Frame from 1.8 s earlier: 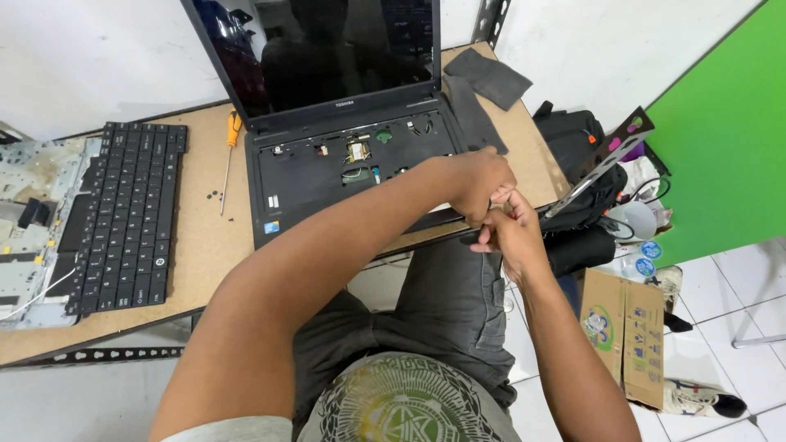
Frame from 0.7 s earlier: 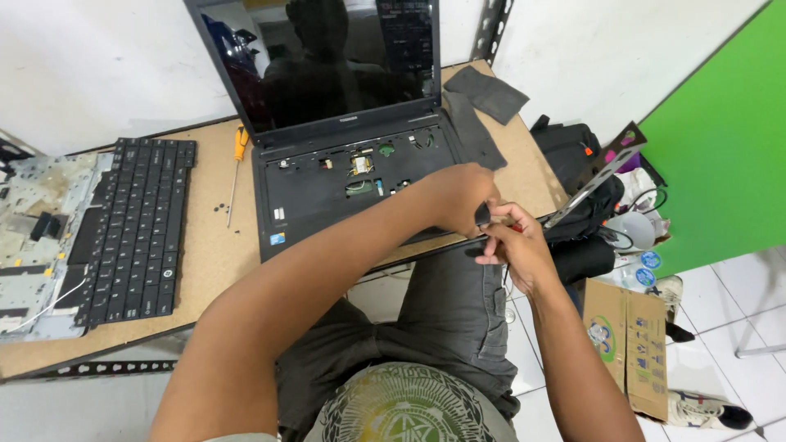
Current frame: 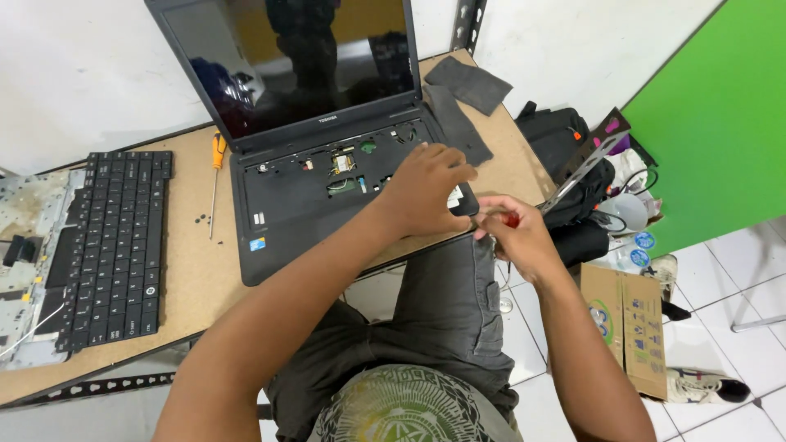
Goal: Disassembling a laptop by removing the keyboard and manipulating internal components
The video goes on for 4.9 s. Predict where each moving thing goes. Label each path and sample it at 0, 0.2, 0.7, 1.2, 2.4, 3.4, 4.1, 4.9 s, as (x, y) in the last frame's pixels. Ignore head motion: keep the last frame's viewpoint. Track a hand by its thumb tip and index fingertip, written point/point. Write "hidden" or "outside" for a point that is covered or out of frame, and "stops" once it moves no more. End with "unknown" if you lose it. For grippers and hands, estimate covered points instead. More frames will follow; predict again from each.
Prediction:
small red-handled screwdriver: (510, 222) (512, 217) (534, 225) (534, 217) (510, 221) (500, 224) (497, 215) (494, 212)
left hand: (468, 221)/(473, 178) (468, 218)/(471, 181) (469, 221)/(469, 183) (469, 222)/(467, 190) (465, 221)/(450, 182) (468, 221)/(445, 195) (467, 222)/(443, 201) (467, 220)/(447, 225)
right hand: (476, 219)/(475, 200) (479, 217)/(475, 196) (540, 202)/(525, 218) (522, 207)/(532, 207) (487, 213)/(479, 209) (486, 217)/(479, 217) (486, 210)/(479, 223) (480, 211)/(476, 228)

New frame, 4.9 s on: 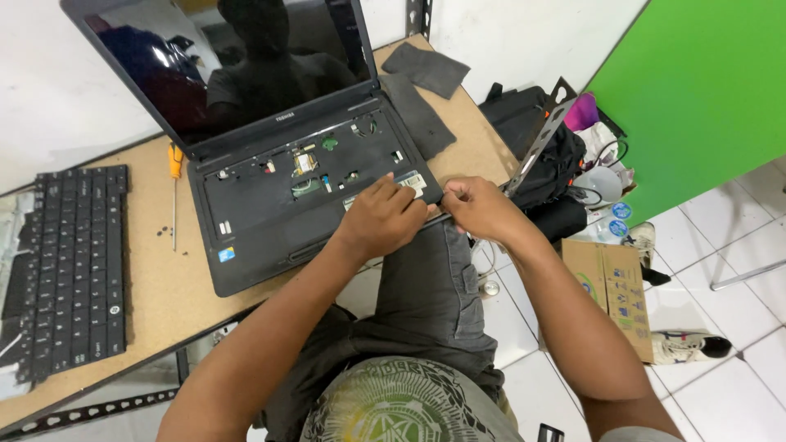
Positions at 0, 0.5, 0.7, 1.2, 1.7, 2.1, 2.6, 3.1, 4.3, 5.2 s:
black Toshiba laptop: (295, 140) (297, 138) (299, 137) (294, 140) (293, 138) (292, 138) (294, 139) (298, 140) (275, 142) (284, 139)
small red-handled screwdriver: (461, 196) (467, 194) (465, 193) (463, 195) (460, 198) (448, 217) (445, 217) (447, 215) (442, 221) (442, 233)
left hand: (431, 206)/(412, 214) (428, 206)/(414, 215) (430, 207)/(412, 216) (416, 215)/(400, 185) (416, 216)/(395, 204) (416, 213)/(396, 209) (412, 214)/(400, 216) (422, 215)/(402, 216) (407, 218)/(394, 213) (354, 235)/(340, 223)
right hand: (446, 197)/(444, 214) (449, 194)/(447, 195) (441, 203)/(446, 193) (440, 206)/(438, 180) (441, 204)/(439, 174) (426, 207)/(436, 222) (425, 214)/(423, 242) (427, 215)/(431, 242) (426, 213)/(422, 246) (420, 219)/(413, 251)

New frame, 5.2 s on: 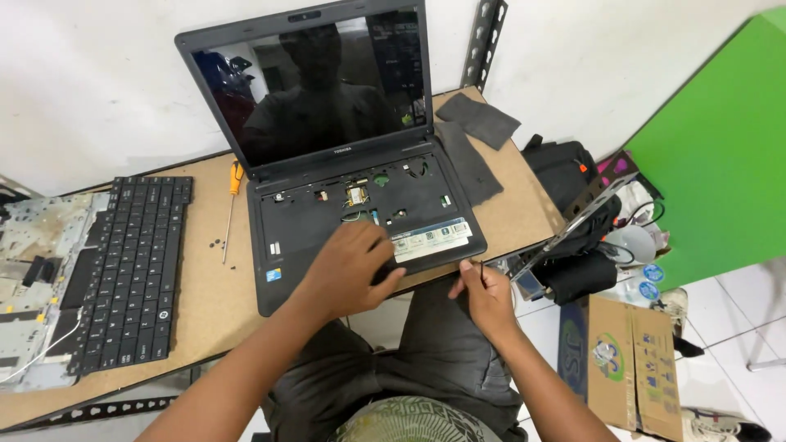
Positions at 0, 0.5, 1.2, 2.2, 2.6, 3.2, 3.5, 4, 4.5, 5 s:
black Toshiba laptop: (349, 172) (343, 174) (340, 176) (342, 191) (341, 191) (343, 189) (343, 187) (347, 185) (357, 183) (369, 186)
small red-handled screwdriver: (483, 277) hidden hidden hidden (466, 191) (438, 185) (434, 183) (460, 196) (485, 261) (483, 258)
left hand: (401, 270)/(388, 256) (381, 289)/(368, 243) (340, 300)/(337, 254) (307, 322)/(310, 279) (281, 294)/(242, 268) (270, 276)/(243, 262) (274, 278)/(247, 258) (322, 276)/(302, 249) (444, 310)/(446, 262) (448, 311)/(449, 263)
right hand: (462, 261)/(452, 291) (448, 270)/(434, 229) (447, 268)/(421, 226) (425, 313)/(424, 282) (446, 206)/(462, 193) (433, 193)/(440, 184) (435, 193)/(444, 185) (448, 207)/(455, 199) (461, 279)/(458, 267) (459, 274)/(457, 269)

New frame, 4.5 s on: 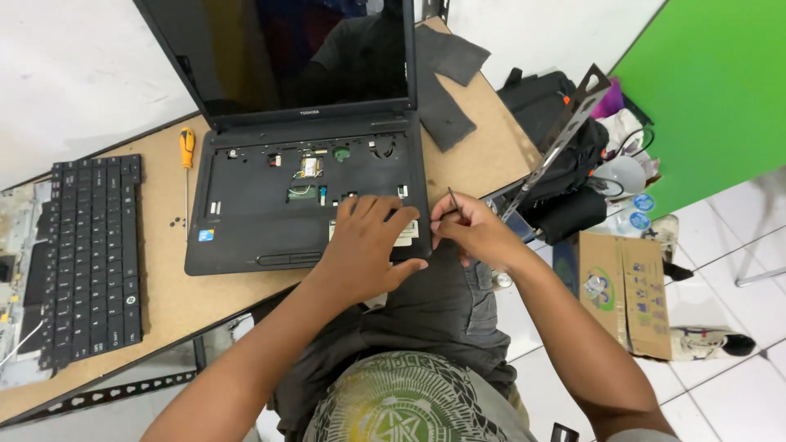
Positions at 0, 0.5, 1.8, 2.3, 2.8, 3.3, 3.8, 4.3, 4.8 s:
black Toshiba laptop: (309, 139) (321, 140) (332, 143) (337, 145) (335, 144) (332, 143) (326, 142) (321, 142) (313, 142)
small red-handled screwdriver: (458, 209) (456, 206) (449, 196) (449, 194) (457, 162) (451, 133) (445, 111) (436, 90) (433, 74)
left hand: (419, 264)/(416, 214) (422, 264)/(418, 214) (432, 257)/(432, 252) (433, 261)/(445, 251) (429, 267)/(440, 256) (427, 267)/(437, 260) (426, 261)/(429, 260) stops
right hand: (435, 230)/(431, 218) (432, 226)/(430, 220) (423, 219)/(435, 220) (419, 216)/(433, 217) (433, 192)/(434, 187) (426, 165)/(431, 160) (431, 145)/(435, 138) (432, 123)/(424, 122) (428, 100)/(422, 109)

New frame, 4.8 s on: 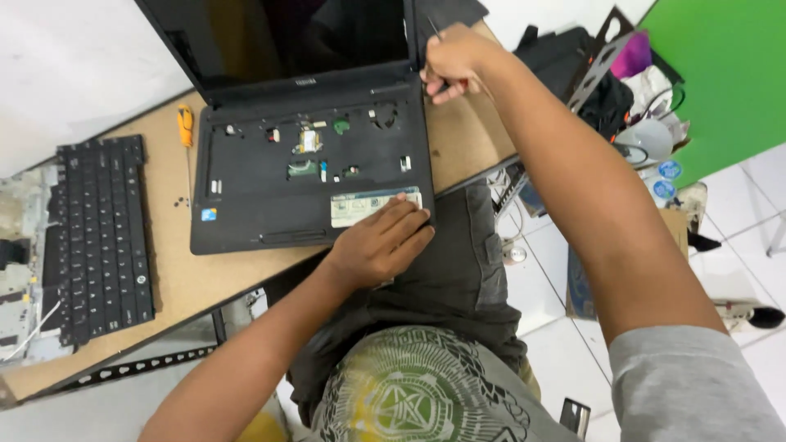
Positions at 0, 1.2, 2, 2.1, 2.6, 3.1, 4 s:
black Toshiba laptop: (307, 110) (285, 117) (281, 120) (281, 122) (281, 122) (280, 120) (267, 123)
small red-handled screwdriver: (437, 33) (413, 46) (413, 63) hidden hidden hidden (432, 67)
left hand: (425, 232)/(430, 229) (418, 235)/(424, 228) (415, 234)/(423, 226) (414, 234)/(423, 228) (418, 235)/(423, 228) (417, 234)/(423, 227) (406, 232)/(409, 240)
right hand: (432, 62)/(427, 73) (403, 93)/(420, 96) (406, 81)/(438, 68) (400, 89)/(435, 76) (405, 75)/(444, 81) (405, 75)/(439, 91) (408, 92)/(428, 93)

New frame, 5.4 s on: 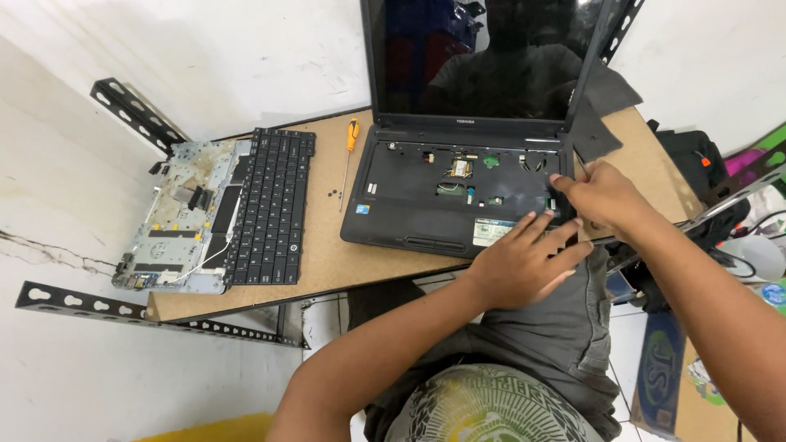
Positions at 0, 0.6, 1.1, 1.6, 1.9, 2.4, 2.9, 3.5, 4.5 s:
small red-handled screwdriver: (583, 171) (585, 170) (590, 167) (584, 167) (586, 164) (589, 167) (592, 172) (588, 175) (613, 165)
left hand: (573, 270)/(587, 247) (573, 269)/(596, 247) (569, 267)/(592, 247) (574, 266)/(573, 263) (578, 266)/(573, 261) (587, 274)/(580, 230) (547, 163)/(555, 145) (556, 152)/(551, 133) (578, 143)/(563, 145)
right hand: (555, 179)/(572, 196) (558, 183)/(569, 203) (555, 182)/(576, 195) (553, 180)/(575, 191) (553, 179)/(575, 190) (553, 179)/(576, 191) (559, 181)/(573, 195) (558, 181)/(573, 196) (593, 174)/(613, 150)

